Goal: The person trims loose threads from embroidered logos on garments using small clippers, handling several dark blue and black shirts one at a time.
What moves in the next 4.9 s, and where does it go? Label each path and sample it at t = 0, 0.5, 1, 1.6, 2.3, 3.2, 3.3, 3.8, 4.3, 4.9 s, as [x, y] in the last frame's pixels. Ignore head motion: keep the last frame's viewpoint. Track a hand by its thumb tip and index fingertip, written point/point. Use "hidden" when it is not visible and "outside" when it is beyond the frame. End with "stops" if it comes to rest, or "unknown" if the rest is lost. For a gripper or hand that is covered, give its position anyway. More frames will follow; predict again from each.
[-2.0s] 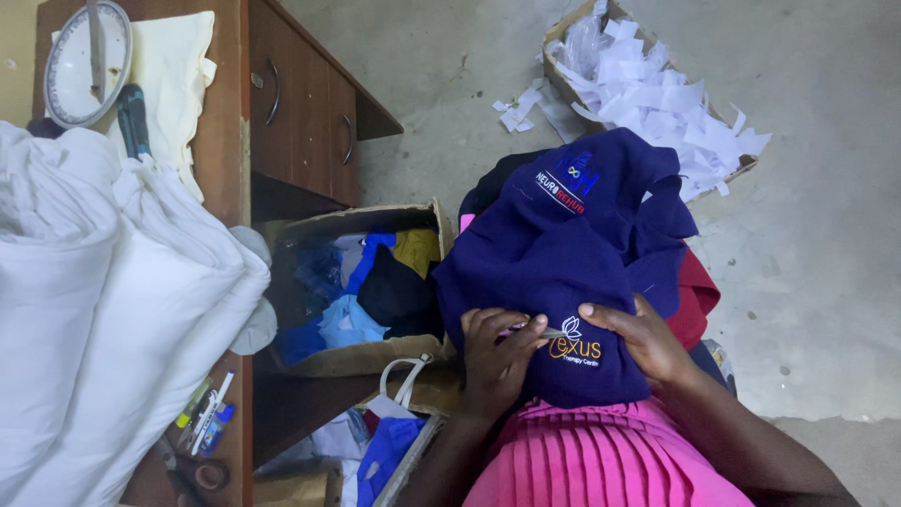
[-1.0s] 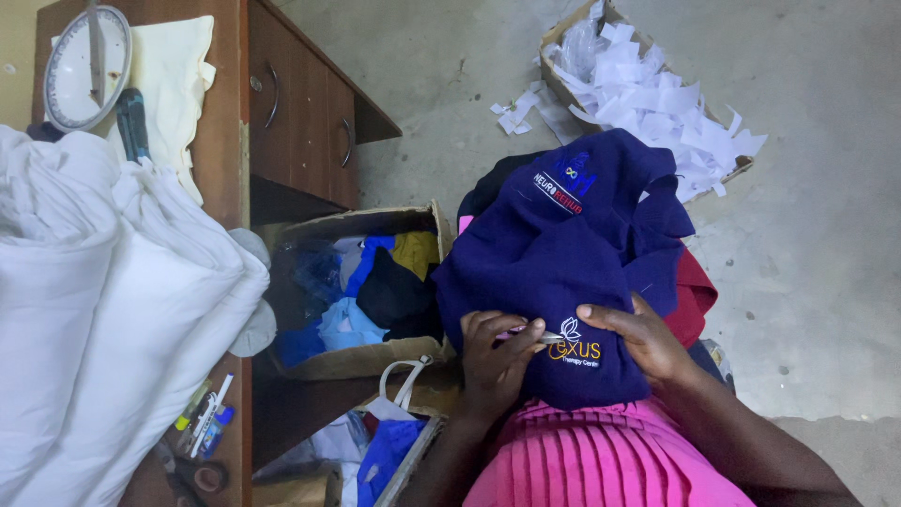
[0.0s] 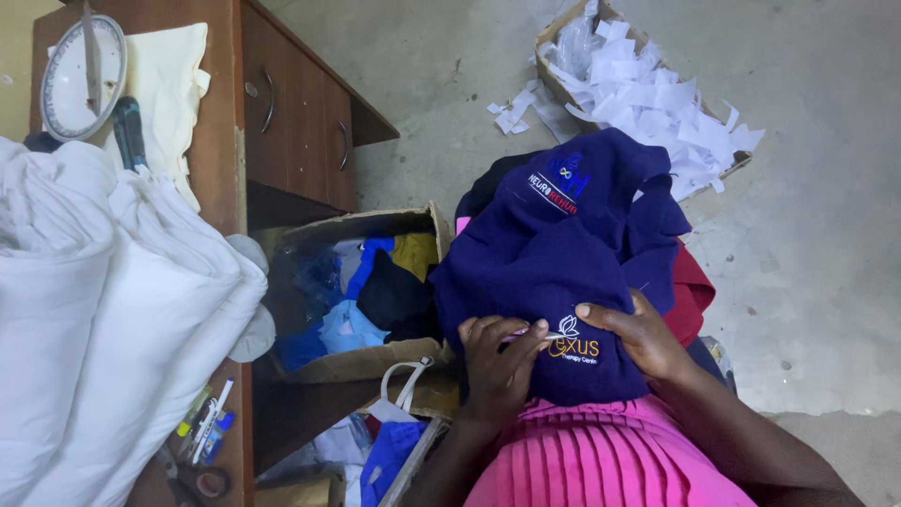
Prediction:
pink thread clippers: [539, 337] [543, 343] [543, 343] [548, 339] [547, 357] [564, 331] stops
left hand: [542, 338]/[545, 326] [543, 350]/[542, 331] [549, 346]/[548, 334] [549, 340]/[548, 325] [558, 362]/[542, 336] [574, 342]/[560, 318] stops
right hand: [577, 311]/[568, 299] [581, 300]/[569, 297] [578, 303]/[569, 287] [572, 313]/[570, 302] [595, 292]/[608, 297] [589, 283]/[593, 278] [591, 285]/[595, 281] [588, 289]/[593, 282] [591, 286]/[596, 286] [594, 287]/[601, 297]

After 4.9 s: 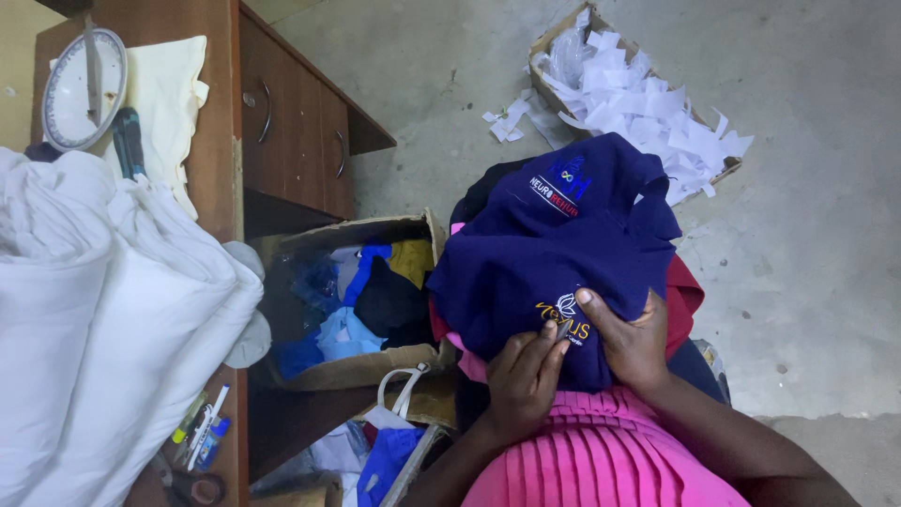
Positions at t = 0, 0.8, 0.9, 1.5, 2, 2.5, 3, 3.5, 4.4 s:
pink thread clippers: [558, 335] [569, 342] [567, 339] [569, 341] [565, 339] [551, 340] [586, 360] [573, 354] [550, 344]
left hand: [563, 345]/[552, 324] [575, 353]/[561, 327] [574, 351]/[562, 327] [572, 352]/[562, 330] [573, 350]/[559, 330] [567, 354]/[558, 325] [589, 382]/[594, 337] [459, 299]/[451, 268] [557, 357]/[546, 323]
right hand: [582, 291]/[589, 300] [583, 287]/[588, 277] [582, 287]/[593, 271] [580, 288]/[587, 287] [581, 287]/[591, 294] [594, 279]/[588, 265] [616, 265]/[592, 261] [601, 269]/[583, 267] [560, 295]/[561, 273]

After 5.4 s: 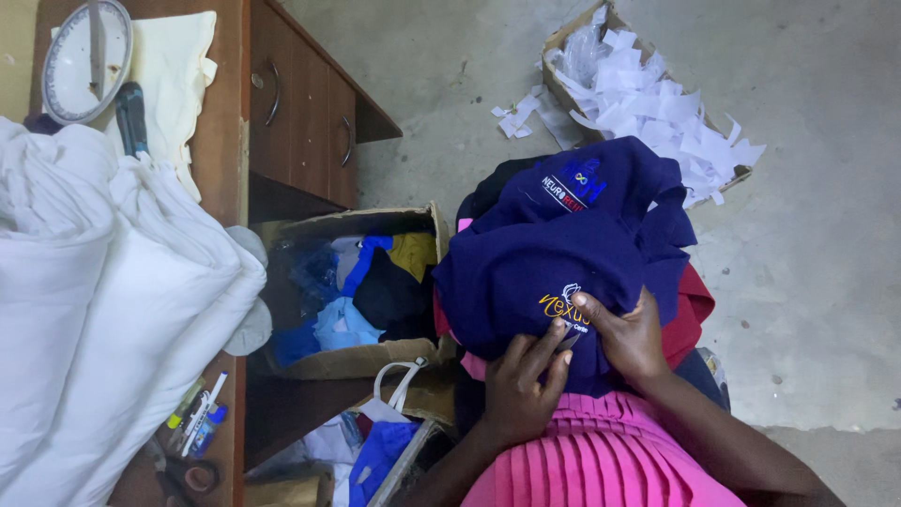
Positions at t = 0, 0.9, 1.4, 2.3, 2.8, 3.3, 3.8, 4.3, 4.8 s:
navy embroidered shirt: [563, 256] [566, 257] [564, 260] [565, 256] [565, 254] [554, 254] [545, 259] [555, 255] [568, 244]
pink thread clippers: [562, 348] [562, 349] [550, 343] [564, 350] [561, 341] hidden hidden hidden [538, 207]
left hand: [564, 356]/[559, 323] [565, 358]/[564, 324] [557, 357]/[552, 324] [566, 360]/[563, 325] [564, 351]/[566, 325] [539, 365]/[561, 345] [517, 331]/[540, 323] [523, 275]/[548, 274] [549, 203]/[553, 189]
right hand: [575, 295]/[584, 270] [577, 295]/[586, 267] [576, 300]/[587, 277] [579, 297]/[591, 272] [580, 295]/[590, 273] [547, 329]/[545, 321] [584, 302]/[603, 291] [543, 275]/[560, 225] [599, 252]/[630, 229]

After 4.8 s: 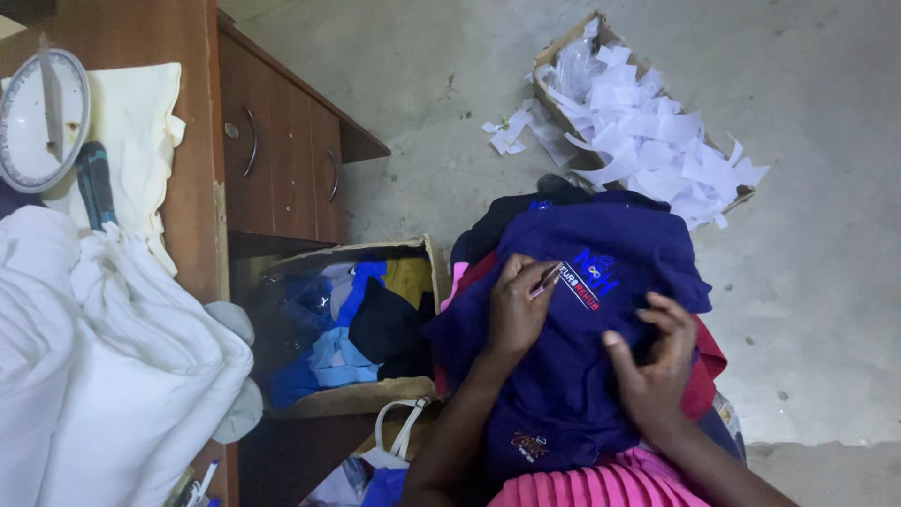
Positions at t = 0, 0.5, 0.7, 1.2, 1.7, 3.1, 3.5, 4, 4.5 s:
navy embroidered shirt: [577, 324] [580, 330] [588, 331] [592, 353] [588, 363] hidden [560, 340] [569, 344] [563, 353]
pink thread clippers: [543, 282] [518, 306] [516, 380] [569, 425] [564, 434] hidden [626, 422] [644, 439] [624, 445]
blue lighter: outside outside outside outside outside outside [350, 470] [499, 398] [533, 381]
left hand: [554, 277]/[558, 262] [543, 299]/[547, 294] [551, 367]/[556, 364] [569, 424]/[555, 390] [568, 436]/[562, 408] [226, 484]/outside outside/[351, 490] [470, 413]/[491, 388] [517, 370]/[545, 408]
right hand: [611, 336]/[644, 313] [631, 318]/[632, 287] [630, 383]/[624, 312] [635, 432]/[619, 404] [634, 447]/[611, 393] unknown

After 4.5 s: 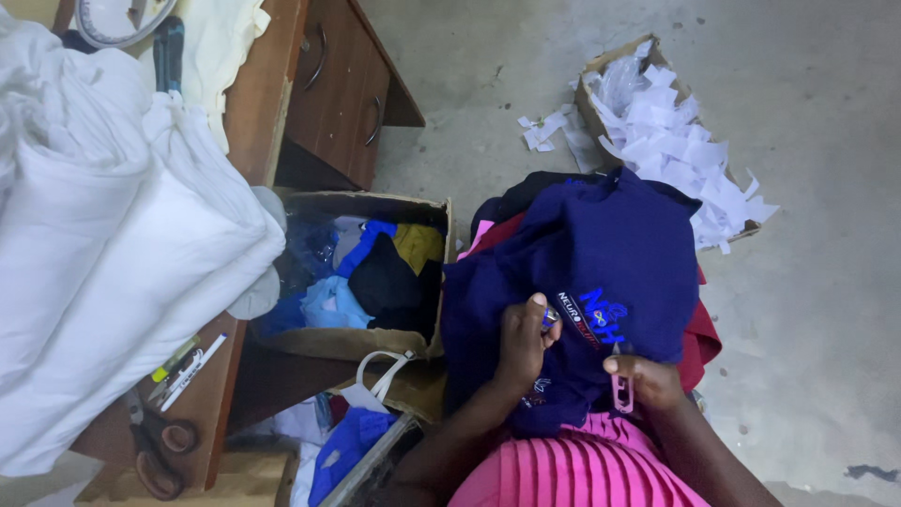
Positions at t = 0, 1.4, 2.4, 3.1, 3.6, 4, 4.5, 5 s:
blue lighter: [546, 318] [565, 319] hidden hidden hidden [502, 278] [544, 318] [552, 312]
left hand: [541, 293]/[558, 335] [557, 300]/[568, 335] [581, 313]/[570, 349] [573, 310]/[566, 347] [555, 294]/[561, 329] [518, 281]/[521, 252] [541, 296]/[542, 339] [544, 292]/[548, 335]
right hand: [603, 362]/[596, 341] [614, 362]/[612, 311] [622, 344]/[610, 337] [615, 345]/[605, 339] [628, 362]/[589, 340] [627, 361]/[621, 352] [621, 366]/[595, 335] [619, 369]/[610, 333]

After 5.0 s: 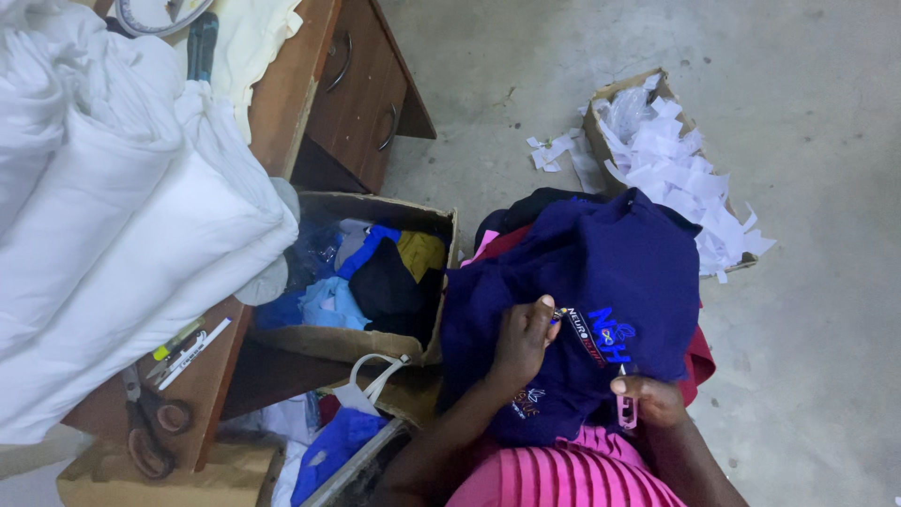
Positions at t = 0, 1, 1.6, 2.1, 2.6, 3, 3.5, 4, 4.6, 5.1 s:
pink thread clippers: [625, 401] [629, 397] [630, 386] [652, 385] [635, 388] [620, 390] [617, 379] [555, 329] hidden hidden
blue lighter: [553, 317] [554, 342] [506, 326] [460, 288] [208, 351] [198, 383] stops
left hand: [547, 296]/[547, 340] [555, 356]/[562, 321] [520, 345]/[525, 301] [450, 301]/[447, 281] [199, 369]/[177, 353] [311, 337]/[310, 322] [631, 376]/[621, 363] [552, 325]/[561, 306] [616, 407]/[639, 407] [522, 320]/[537, 298]
right hand: [614, 379]/[606, 345] [624, 372]/[593, 365] [630, 363]/[616, 363] [648, 356]/[646, 365] unknown

